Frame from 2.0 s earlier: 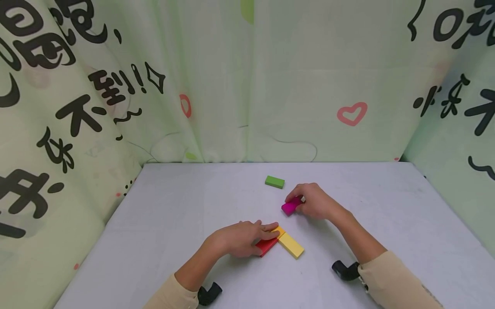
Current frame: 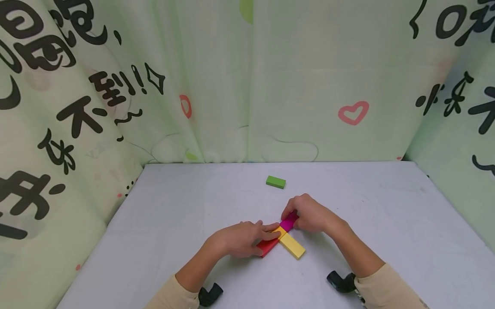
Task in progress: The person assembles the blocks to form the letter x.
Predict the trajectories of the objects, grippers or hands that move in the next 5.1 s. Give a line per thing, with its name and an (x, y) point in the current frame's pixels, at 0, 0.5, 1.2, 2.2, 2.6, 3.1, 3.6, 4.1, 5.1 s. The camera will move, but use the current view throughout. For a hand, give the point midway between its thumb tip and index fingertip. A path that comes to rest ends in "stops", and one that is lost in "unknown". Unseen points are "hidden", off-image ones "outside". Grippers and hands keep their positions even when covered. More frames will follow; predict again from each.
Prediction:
right hand: (293, 222) (293, 221) (294, 221) (297, 237) stops

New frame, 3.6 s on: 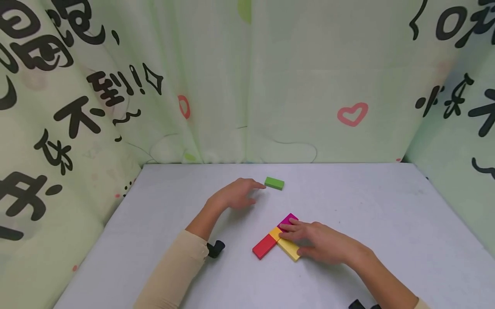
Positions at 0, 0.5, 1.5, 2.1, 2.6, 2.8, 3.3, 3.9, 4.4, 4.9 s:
green rectangular block: (274, 183) (274, 183) (274, 183) (275, 184) (273, 188) (271, 191) (269, 201) (263, 215) (264, 222) (265, 223)
left hand: (267, 195) (276, 183) (283, 181) (282, 183) (281, 186) (279, 189) (278, 200) (272, 215) (273, 222) (275, 223)

